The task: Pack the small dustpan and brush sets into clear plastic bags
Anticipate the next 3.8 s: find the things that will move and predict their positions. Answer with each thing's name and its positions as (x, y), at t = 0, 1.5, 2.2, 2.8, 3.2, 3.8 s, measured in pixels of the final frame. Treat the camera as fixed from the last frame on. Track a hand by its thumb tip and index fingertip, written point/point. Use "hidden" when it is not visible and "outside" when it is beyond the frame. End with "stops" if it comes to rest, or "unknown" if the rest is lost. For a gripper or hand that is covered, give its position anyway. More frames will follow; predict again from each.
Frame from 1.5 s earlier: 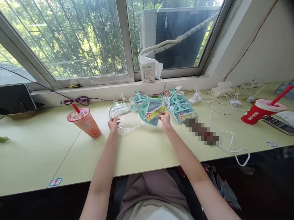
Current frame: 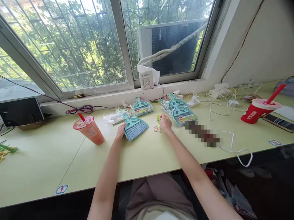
small teal dustpan: (132, 125) (143, 121) (124, 119) (132, 132) stops
small teal hand brush: (135, 128) (145, 120) (143, 127) (153, 136) stops
left hand: (128, 122)/(127, 127) (142, 127)/(141, 124) (114, 121)/(117, 121) (124, 126)/(125, 127) (116, 124)/(119, 125) (125, 126)/(126, 127)
right hand: (162, 122)/(160, 118) (144, 123)/(145, 122) (144, 122)/(144, 122) (150, 126)/(153, 128) (157, 119)/(156, 120) (152, 126)/(152, 125)

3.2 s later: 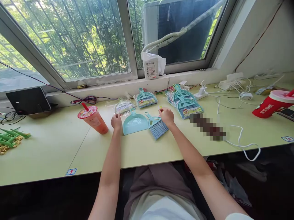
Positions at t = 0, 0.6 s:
left hand: (119, 115)/(122, 115) (128, 117)/(129, 118)
right hand: (161, 111)/(159, 112) (155, 117)/(155, 117)

